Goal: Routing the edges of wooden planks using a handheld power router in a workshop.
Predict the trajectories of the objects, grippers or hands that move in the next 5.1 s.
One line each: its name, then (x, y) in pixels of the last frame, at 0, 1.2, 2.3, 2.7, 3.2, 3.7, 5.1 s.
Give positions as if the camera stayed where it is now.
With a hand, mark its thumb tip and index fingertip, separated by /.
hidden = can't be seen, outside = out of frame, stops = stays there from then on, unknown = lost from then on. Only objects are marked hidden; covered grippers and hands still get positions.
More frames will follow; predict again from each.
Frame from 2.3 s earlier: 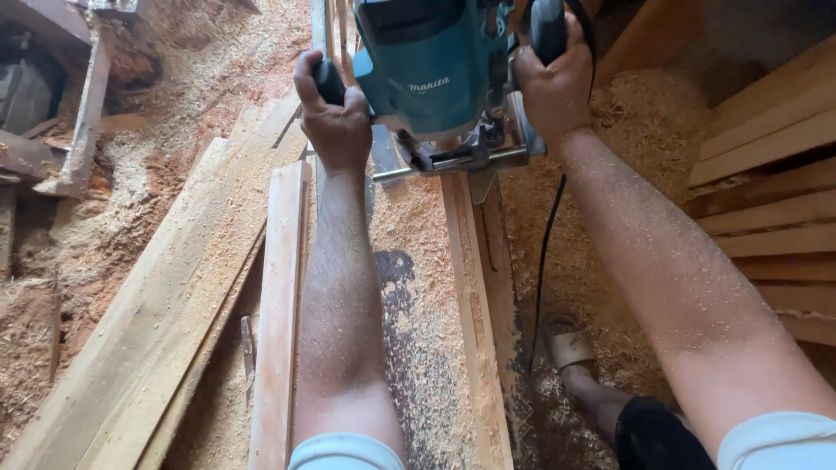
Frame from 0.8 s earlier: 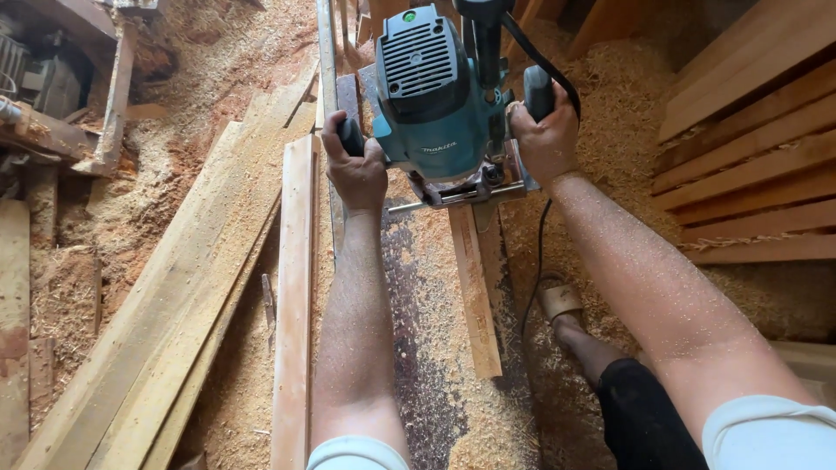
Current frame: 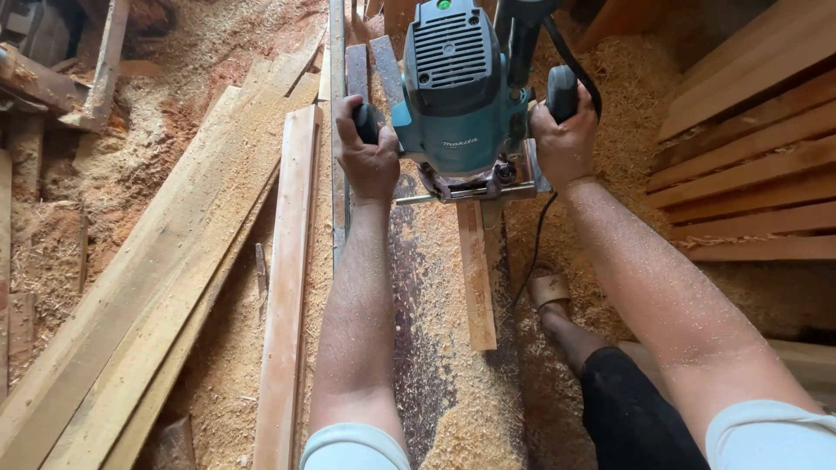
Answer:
teal Makita power router: (460, 117) (473, 207) (483, 281) (486, 303) (481, 313) (483, 307) (491, 312)
left hand: (381, 131)/(361, 104) (387, 223)/(358, 196) (389, 289)/(364, 265) (392, 307)/(364, 283) (389, 321)/(361, 297) (391, 311)/(361, 293) (401, 305)/(368, 288)
right hand: (540, 103)/(549, 90) (541, 194)/(573, 178) (554, 269)/(576, 257) (558, 287)/(569, 277) (554, 299)/(569, 289) (551, 282)/(573, 274) (556, 288)/(583, 277)

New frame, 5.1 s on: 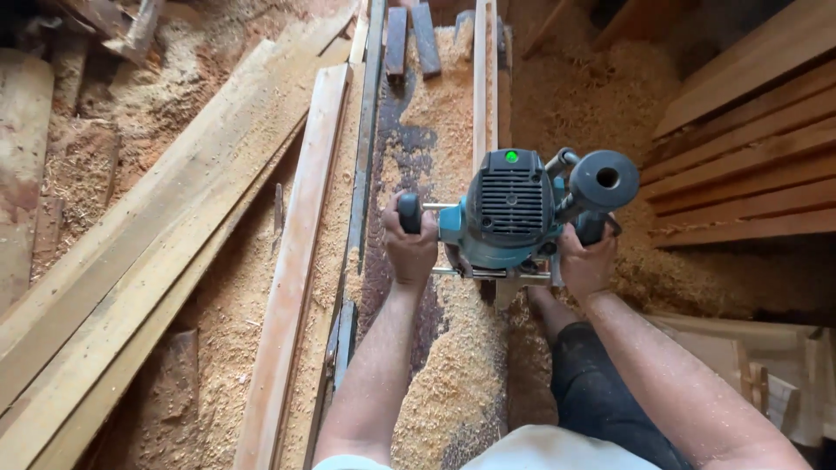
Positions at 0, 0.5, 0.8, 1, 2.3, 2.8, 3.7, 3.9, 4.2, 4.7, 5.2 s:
teal Makita power router: (507, 227) (514, 223) (517, 232) (524, 223) (514, 214) (523, 185) (508, 132) (507, 113) (505, 89) (502, 59) (504, 17)
left hand: (430, 212)/(404, 193) (421, 206)/(419, 198) (420, 217)/(429, 211) (417, 211)/(424, 197) (403, 205)/(418, 206) (416, 172)/(424, 175) (420, 109)/(432, 124) (422, 93)/(433, 109) (422, 67)/(434, 86) (424, 35)/(435, 57) outside/(440, 21)
right hand: (564, 214)/(587, 209) (564, 210)/(599, 205) (566, 221)/(595, 218) (581, 226)/(606, 205) (600, 222)/(592, 190) (572, 188)/(607, 172) (566, 128)/(587, 126) (564, 114)/(583, 111) (565, 91)/(585, 88) (563, 60)/(586, 55) (563, 21)/(587, 19)

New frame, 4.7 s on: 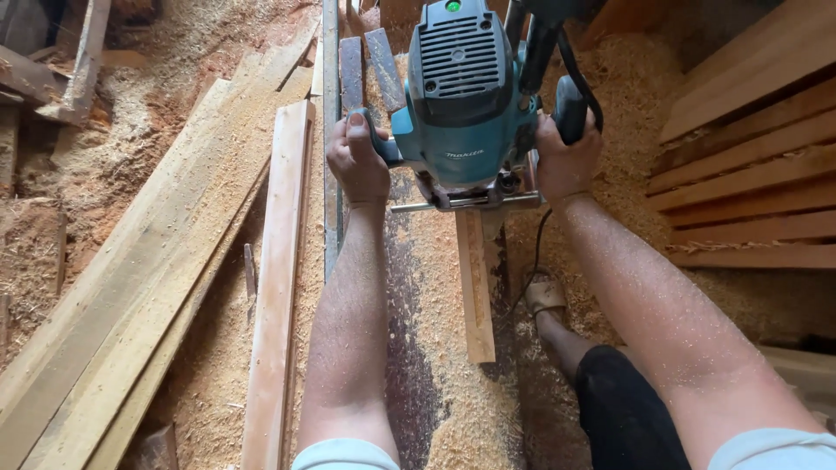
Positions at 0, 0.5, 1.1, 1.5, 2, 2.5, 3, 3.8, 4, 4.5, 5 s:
teal Makita power router: (462, 120) (459, 66) outside outside outside outside outside (460, 50) (462, 93) (467, 164) (484, 220)
left hand: (354, 113)/(377, 131) (357, 59)/(379, 83) outside outside outside outside outside (360, 43)/(387, 69) (363, 86)/(388, 104) (361, 155)/(386, 166) (372, 211)/(402, 222)
right hand: (540, 109)/(569, 98) (535, 59)/(565, 51) outside outside outside outside outside (546, 41)/(571, 14) (558, 81)/(579, 52) (564, 153)/(589, 126) (579, 205)/(605, 181)

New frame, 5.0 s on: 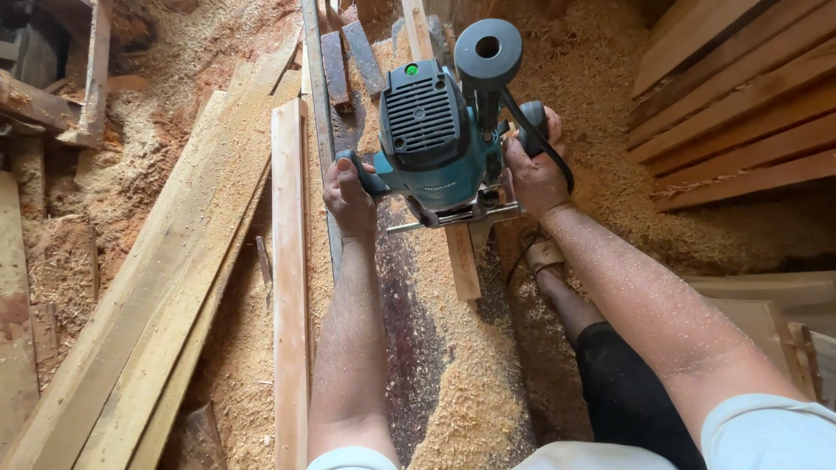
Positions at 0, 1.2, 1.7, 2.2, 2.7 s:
teal Makita power router: (435, 159) (469, 248) (474, 265) (473, 262) (459, 216)
left hand: (340, 160)/(369, 171) (361, 263)/(382, 264) (355, 278)/(376, 276) (359, 283)/(375, 272) (349, 231)/(367, 229)
right hand: (512, 137)/(530, 114) (531, 227)/(549, 213) (516, 240)/(538, 226) (525, 229)/(556, 212) (519, 191)/(543, 175)

